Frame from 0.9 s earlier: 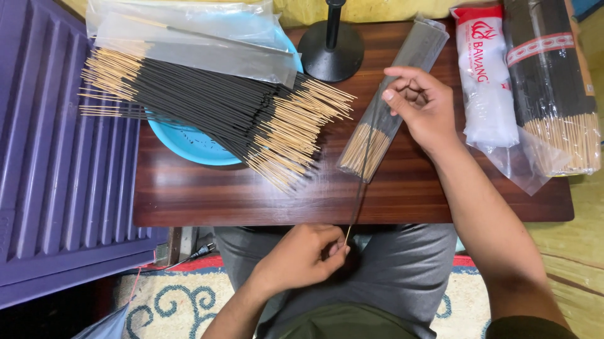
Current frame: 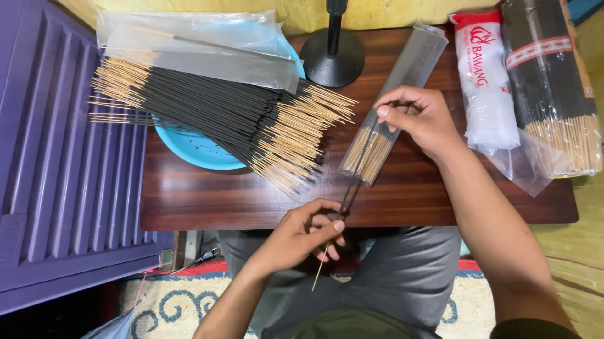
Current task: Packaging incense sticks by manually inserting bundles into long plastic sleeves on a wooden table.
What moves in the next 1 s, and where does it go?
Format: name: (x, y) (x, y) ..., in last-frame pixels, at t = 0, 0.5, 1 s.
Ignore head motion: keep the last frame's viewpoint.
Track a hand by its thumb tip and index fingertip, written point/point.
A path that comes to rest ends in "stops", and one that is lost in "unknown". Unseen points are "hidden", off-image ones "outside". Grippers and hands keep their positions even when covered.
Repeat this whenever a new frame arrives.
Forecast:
single black incense stick: (345, 202) (305, 235) (304, 249)
left hand: (342, 227)/(344, 212) (304, 246)/(309, 241) (302, 264)/(308, 260)
right hand: (379, 110)/(377, 103) (368, 125)/(365, 119) (355, 200)/(360, 166)

